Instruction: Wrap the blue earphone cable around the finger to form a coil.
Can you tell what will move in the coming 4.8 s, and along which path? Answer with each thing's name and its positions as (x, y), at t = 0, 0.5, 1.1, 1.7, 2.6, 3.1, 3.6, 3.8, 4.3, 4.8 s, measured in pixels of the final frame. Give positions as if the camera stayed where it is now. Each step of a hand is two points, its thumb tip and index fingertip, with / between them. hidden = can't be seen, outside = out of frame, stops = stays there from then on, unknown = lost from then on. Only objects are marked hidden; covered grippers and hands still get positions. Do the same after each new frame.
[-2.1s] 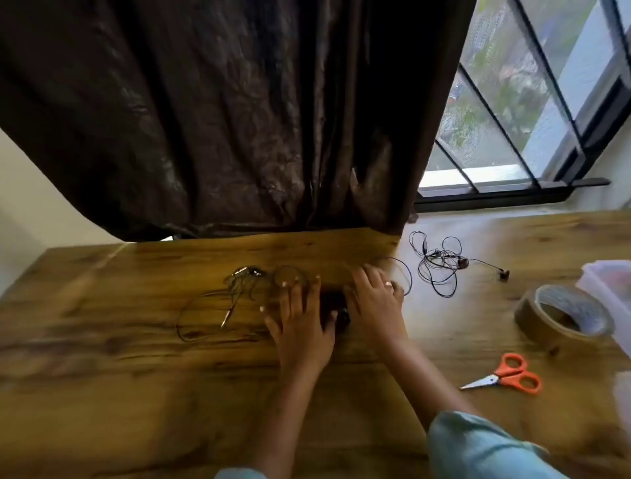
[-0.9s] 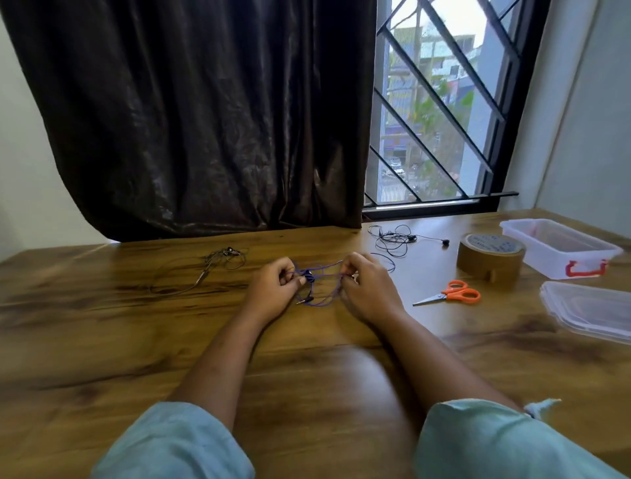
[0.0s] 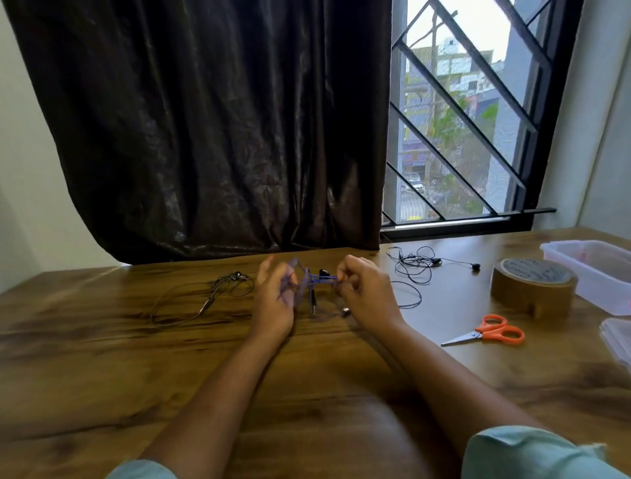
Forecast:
blue wired earphones: (317, 283) (328, 280) (337, 291) (327, 297) (315, 296) (317, 291) (323, 290) (319, 290) (317, 294) (323, 297)
left hand: (289, 281)/(299, 282) (306, 293)/(304, 289) (340, 310)/(327, 300) (311, 273)/(314, 268) (317, 286)/(317, 257) (333, 298)/(298, 233) (343, 303)/(309, 241) (341, 302)/(288, 226) (340, 312)/(325, 245) (326, 288)/(321, 273)
right hand: (345, 285)/(338, 283) (353, 260)/(353, 263) (369, 240)/(325, 250) (346, 280)/(358, 282) (343, 259)/(337, 272) (327, 274)/(324, 278) (333, 280)/(327, 272) (327, 284)/(322, 275) (319, 291)/(317, 277) (328, 270)/(327, 263)

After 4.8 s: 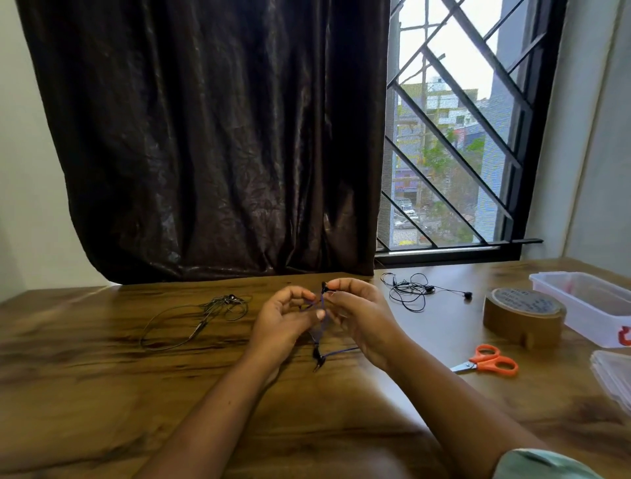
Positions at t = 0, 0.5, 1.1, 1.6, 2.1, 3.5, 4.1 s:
blue wired earphones: (318, 324) (315, 326) (310, 320) (320, 317) (318, 313) (315, 310) (315, 328)
left hand: (322, 315)/(317, 299) (338, 328)/(324, 299) (328, 332)/(316, 301) (345, 332)/(321, 281) (345, 343)/(286, 251) (308, 325)/(305, 265) (274, 299)/(277, 303)
right hand: (324, 296)/(324, 289) (311, 310)/(319, 295) (316, 318)/(320, 287) (318, 300)/(348, 244) (342, 298)/(361, 257) (349, 281)/(339, 291) (354, 272)/(336, 280)

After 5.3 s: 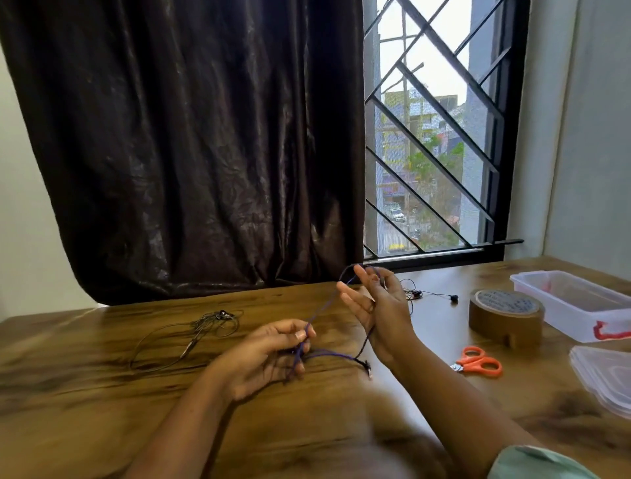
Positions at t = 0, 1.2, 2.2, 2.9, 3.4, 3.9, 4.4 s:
blue wired earphones: (315, 341) (309, 346) (302, 348) (279, 349) (289, 341) (311, 343) (302, 350)
left hand: (307, 334)/(317, 334) (285, 317)/(281, 317) (258, 290)/(262, 286) (275, 297)/(283, 309) (257, 289)/(270, 295) (277, 301)/(287, 309) (205, 290)/(215, 294)
right hand: (369, 274)/(363, 270) (343, 279)/(325, 277) (340, 293)/(343, 321) (311, 335)/(285, 321) (312, 315)/(304, 331) (385, 281)/(382, 290) (346, 309)/(348, 313)

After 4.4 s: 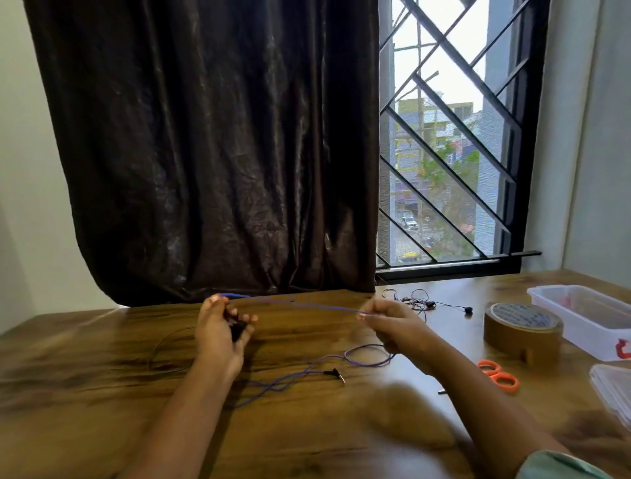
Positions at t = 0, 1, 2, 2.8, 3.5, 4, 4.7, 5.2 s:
blue wired earphones: (315, 358) (301, 375) (313, 342) (308, 358) (309, 339) (318, 341) (326, 370) (338, 391)
left hand: (223, 295)/(232, 300) (326, 310)/(333, 338) (262, 288)/(264, 317) (266, 298)/(268, 297) (275, 293)/(295, 300) (331, 316)/(336, 311) (295, 294)/(333, 319) (338, 326)/(341, 303)
right hand: (359, 318)/(361, 322) (315, 332)/(315, 333) (367, 297)/(371, 307) (343, 311)/(359, 319) (346, 301)/(352, 307) (334, 313)/(339, 314) (344, 304)/(352, 309) (341, 308)/(330, 313)

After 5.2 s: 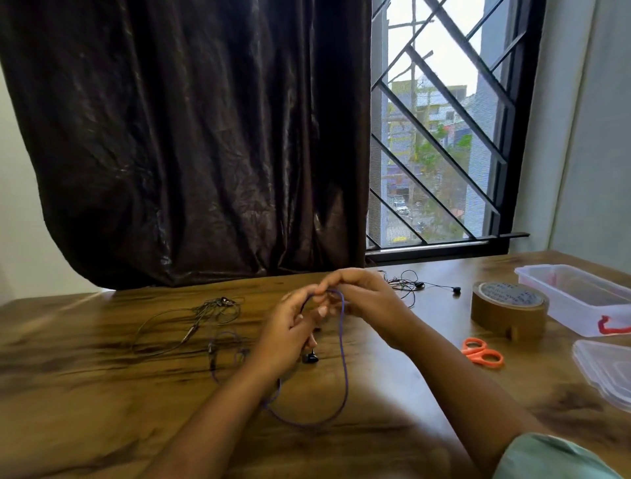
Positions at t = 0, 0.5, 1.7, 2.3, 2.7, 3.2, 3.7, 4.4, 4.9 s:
blue wired earphones: (325, 370) (315, 369) (288, 365) (306, 352) (313, 344) (275, 345) (330, 338) (296, 329) (324, 330)
left hand: (326, 305)/(329, 282) (289, 285)/(287, 304) (281, 290)/(276, 253) (319, 289)/(336, 280) (322, 286)/(349, 293) (252, 273)/(241, 251) (317, 288)/(341, 302) (278, 282)/(272, 251) (313, 296)/(343, 302)
right hand: (329, 288)/(318, 292) (368, 283)/(361, 285) (306, 323)/(313, 336) (338, 278)/(338, 283) (344, 269)/(344, 276) (279, 337)/(280, 346) (341, 274)/(339, 276) (299, 331)/(293, 344) (335, 274)/(333, 292)

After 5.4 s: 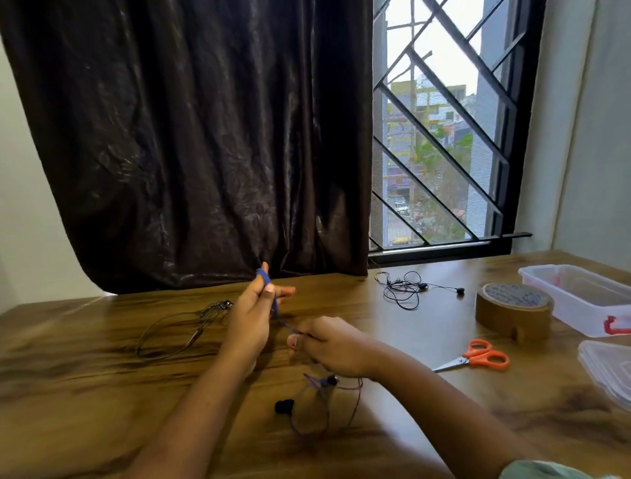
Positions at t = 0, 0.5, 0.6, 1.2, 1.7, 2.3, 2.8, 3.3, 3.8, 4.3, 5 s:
blue wired earphones: (286, 321) (325, 321) (322, 318) (283, 297) (292, 296) (322, 314) (302, 299) (312, 301) (315, 330) (314, 324) (307, 323)
left hand: (272, 282)/(272, 263) (314, 294)/(342, 304) (312, 293)/(338, 294) (285, 286)/(303, 292) (299, 292)/(309, 282) (316, 289)/(347, 297) (291, 282)/(308, 265) (293, 278)/(321, 291) (310, 303)/(319, 314) (301, 296)/(312, 307) (298, 293)/(306, 306)
right hand: (285, 338)/(292, 356) (331, 276)/(333, 289) (332, 278)/(333, 293) (292, 328)/(298, 348) (297, 319)/(297, 332) (336, 280)/(335, 284) (316, 301)/(299, 308) (326, 289)/(319, 306) (320, 306)/(324, 325) (326, 312)/(308, 318) (318, 314)/(303, 316)

